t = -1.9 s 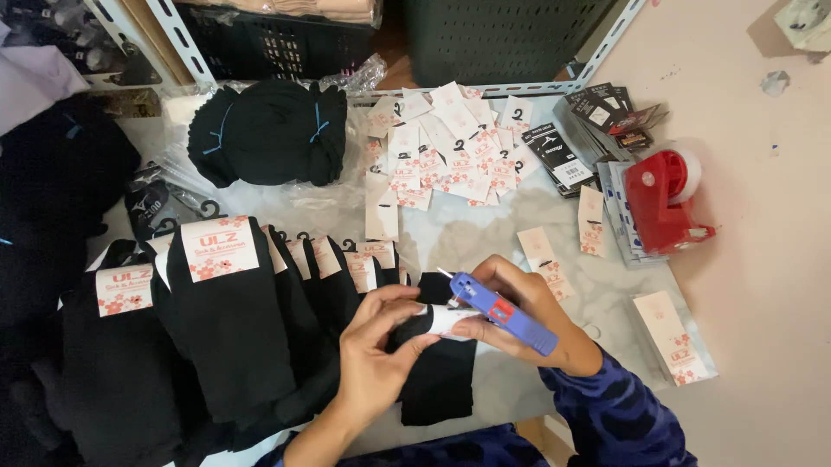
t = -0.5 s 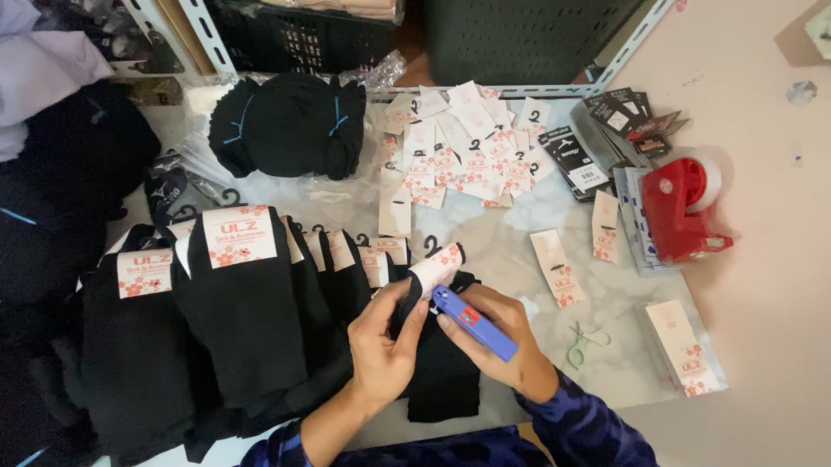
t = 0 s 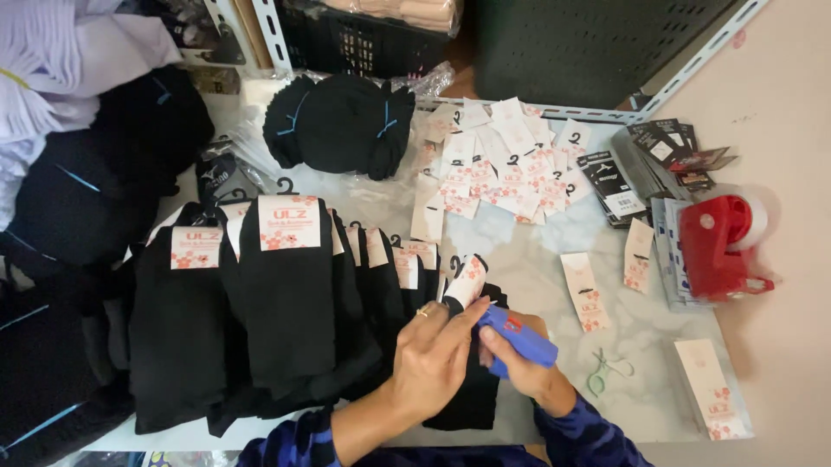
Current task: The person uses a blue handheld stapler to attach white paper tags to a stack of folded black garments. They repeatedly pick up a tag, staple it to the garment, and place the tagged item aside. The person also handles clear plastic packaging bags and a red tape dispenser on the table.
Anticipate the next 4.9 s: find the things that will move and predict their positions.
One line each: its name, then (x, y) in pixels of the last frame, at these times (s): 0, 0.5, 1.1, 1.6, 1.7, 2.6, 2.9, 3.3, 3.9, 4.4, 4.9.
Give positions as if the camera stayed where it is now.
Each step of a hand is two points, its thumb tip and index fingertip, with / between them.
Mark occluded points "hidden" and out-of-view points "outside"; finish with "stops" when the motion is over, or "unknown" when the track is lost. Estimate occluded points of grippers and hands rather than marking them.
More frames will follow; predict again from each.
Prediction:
blue tagging gun: (517, 337) (580, 345) (587, 283) (610, 291) (607, 291) (646, 326) (569, 329) (579, 320) (551, 343) (524, 330) (519, 331)
black sock pair with label: (457, 311) (434, 330) (272, 283) stops
black sock pair: (467, 396) (467, 396) (467, 396) (480, 355) (479, 355) (521, 346) (509, 363) (494, 325) (483, 309) (482, 299) (481, 297)
white floral paper tag: (584, 291) (584, 291) (572, 269) (584, 293) (580, 294) (587, 332) (519, 334) (517, 326) (474, 276) (483, 272) (485, 269)
left hand: (463, 319)/(483, 298) (407, 312)/(384, 293) (444, 335)/(428, 290) (472, 335)/(460, 288) (472, 334)/(462, 306) (512, 316)/(505, 291) (493, 328)/(498, 306) (500, 333)/(496, 303) (469, 296)/(467, 288) (477, 296)/(473, 300) (476, 295)/(471, 291)
right hand: (482, 327)/(487, 355) (550, 353)/(529, 338) (587, 315)/(595, 280) (596, 288)/(606, 287) (594, 288)/(604, 286) (588, 304)/(589, 294) (525, 327)/(526, 296) (526, 333)/(548, 300) (517, 328)/(532, 325) (494, 321)/(505, 322) (490, 319)/(499, 324)

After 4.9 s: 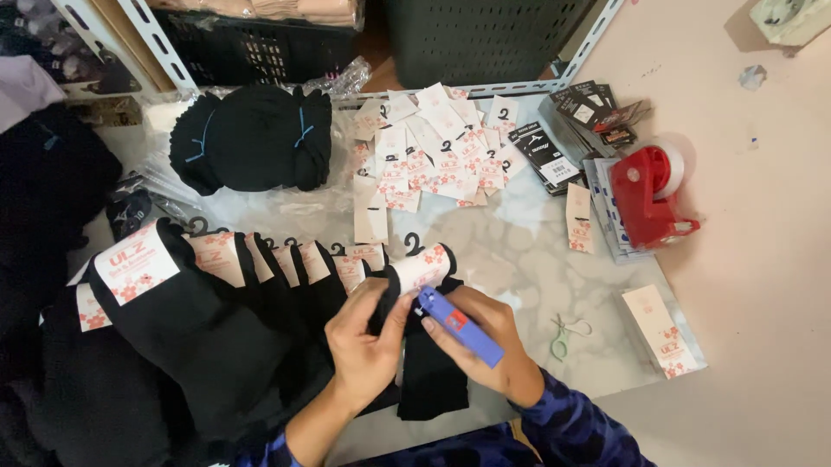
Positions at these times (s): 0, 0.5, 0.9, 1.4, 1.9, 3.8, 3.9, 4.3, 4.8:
blue tagging gun: (460, 326) (474, 332) (475, 320) (459, 324) (462, 317) (588, 219) (575, 217) (559, 227) (576, 266)
black sock pair: (413, 301) (416, 302) (400, 302) (397, 298) (398, 300) (226, 331) stops
black sock pair: (434, 385) (434, 385) (434, 385) (434, 385) (434, 385) (434, 385) (434, 385) (441, 348) (454, 342)
white floral paper tag: (422, 269) (420, 272) (406, 271) (400, 270) (402, 274) (207, 270) stops
white floral paper tag: (579, 218) (579, 218) (579, 218) (579, 218) (579, 218) (577, 202) (580, 196) (539, 244) (533, 267)
left hand: (410, 299)/(406, 295) (424, 310)/(436, 289) (427, 306)/(429, 285) (414, 301)/(417, 283) (406, 301)/(416, 285) unknown
right hand: (429, 320)/(440, 322) (436, 326)/(447, 322) (441, 316)/(446, 340) (426, 333)/(439, 323) (431, 326)/(457, 330) (578, 231)/(588, 221) (575, 236)/(585, 218) (552, 244)/(564, 232) (527, 266)/(535, 252)

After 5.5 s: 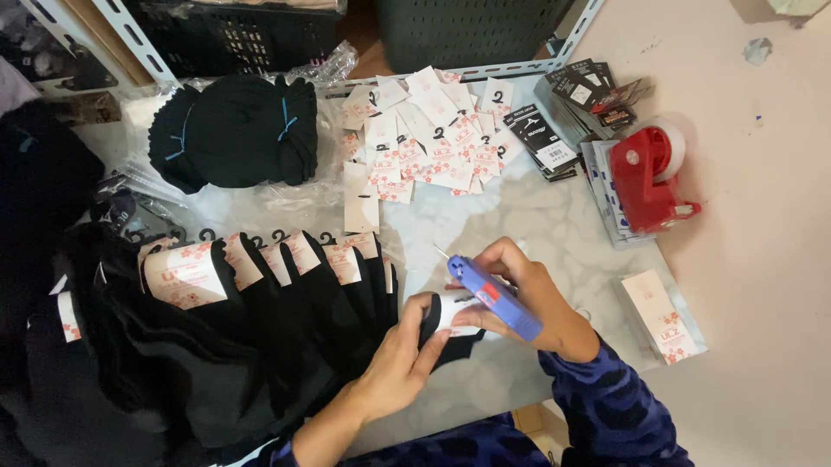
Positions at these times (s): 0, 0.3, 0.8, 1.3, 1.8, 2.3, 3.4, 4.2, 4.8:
blue tagging gun: (495, 298) (501, 303) (479, 323) (455, 318) (462, 329) (458, 325) (472, 291) stops
black sock pair: (444, 331) (420, 321) (406, 306) (403, 306) (420, 298) (397, 314) (135, 289) (178, 282) (306, 331)
white floral paper tag: (458, 311) (455, 312) (410, 272) (412, 269) (411, 270) (406, 283) (172, 277) (168, 290) (184, 299)
crumpled clear plastic bag: (265, 209) (265, 209) (265, 209) (265, 209) (265, 209) (265, 209) (258, 198) (322, 111) (623, 222)
left hand: (444, 332)/(438, 301) (435, 321)/(432, 301) (403, 292)/(398, 279) (404, 299)/(395, 304) (418, 303)/(424, 284) (419, 322)/(427, 293) (258, 313)/(253, 302) (240, 319)/(246, 300) (373, 386)/(380, 350)
right hand: (457, 322)/(480, 275) (457, 315)/(477, 280) (449, 320)/(455, 314) (426, 314)/(441, 317) (428, 327)/(438, 319) (454, 300)/(442, 344) (327, 196)/(280, 185) (402, 51)/(385, 47) (688, 263)/(670, 216)

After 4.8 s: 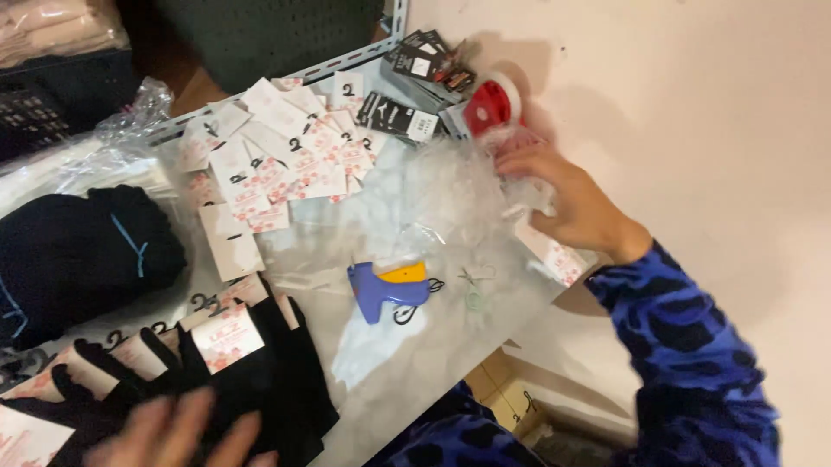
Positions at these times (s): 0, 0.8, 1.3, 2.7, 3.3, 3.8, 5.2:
crumpled clear plastic bag: (461, 195) (439, 202) (408, 180) (556, 212) (582, 226) (617, 215) (542, 215)
left hand: (297, 442)/(287, 405) (477, 311)/(479, 293) (455, 311)/(450, 289) (515, 296)/(516, 259) (520, 273)/(521, 203) (519, 233)/(521, 218) (438, 339)/(428, 293)
right hand: (534, 209)/(509, 170) (491, 245)/(505, 244) (464, 152)/(471, 162) (639, 213)/(646, 185) (515, 252)/(542, 233) (590, 235)/(575, 190) (404, 193)/(392, 151)

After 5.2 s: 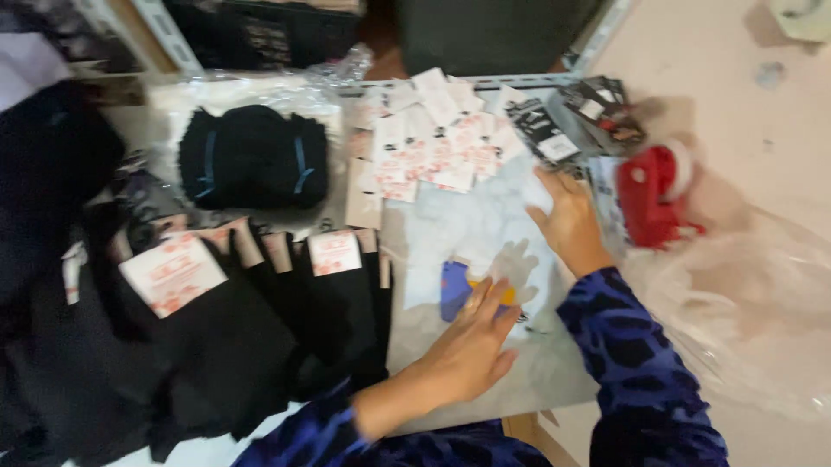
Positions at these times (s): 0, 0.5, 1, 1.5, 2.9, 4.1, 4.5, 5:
black sock pair: (214, 337) (214, 337) (214, 337) (214, 337) (214, 337) (214, 337) (214, 337) (287, 315)
white floral paper tag: (173, 274) (173, 274) (173, 274) (173, 274) (173, 274) (173, 274) (173, 274) (278, 264)
tied bundle of black socks: (253, 158) (253, 158) (288, 133) (422, 185) (430, 171) stops
pack of clear packaging bags: (247, 104) (247, 104) (247, 104) (247, 104) (230, 127) outside outside hidden
pile of tagged black socks: (221, 337) (221, 337) (221, 337) (221, 337) (221, 337) (221, 337) (221, 337) (233, 311)
left hand: (508, 353)/(518, 307) (176, 370)/(177, 319) outside (180, 178)/(174, 185) (236, 189)/(234, 189) (126, 80)/(106, 69) outside unknown
right hand: (529, 211)/(536, 168) (310, 159)/(335, 105) (339, 112)/(342, 86) (392, 131)/(393, 110) (244, 123)/(268, 80) (103, 69)/outside (54, 161)/(96, 14) (175, 418)/(121, 414)

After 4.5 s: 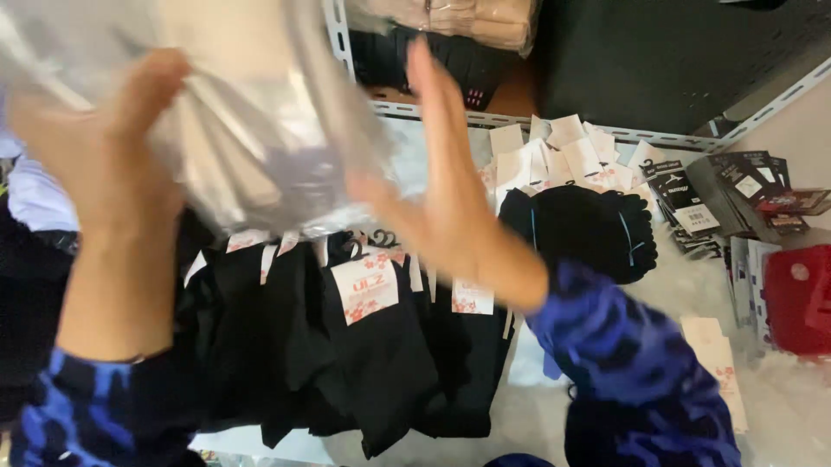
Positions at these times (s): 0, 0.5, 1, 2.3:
black sock pair: (380, 350) (395, 331) (417, 295) (426, 318)
white floral paper tag: (365, 287) (398, 280) (428, 237) (432, 263)
pack of clear packaging bags: (221, 110) hidden hidden (338, 136)
pile of tagged black socks: (351, 337) (358, 320) (358, 295) (362, 299)
right hand: (351, 200)/(408, 73) (299, 411)/(259, 396) (336, 379)/(296, 371) (565, 289)/(558, 267)

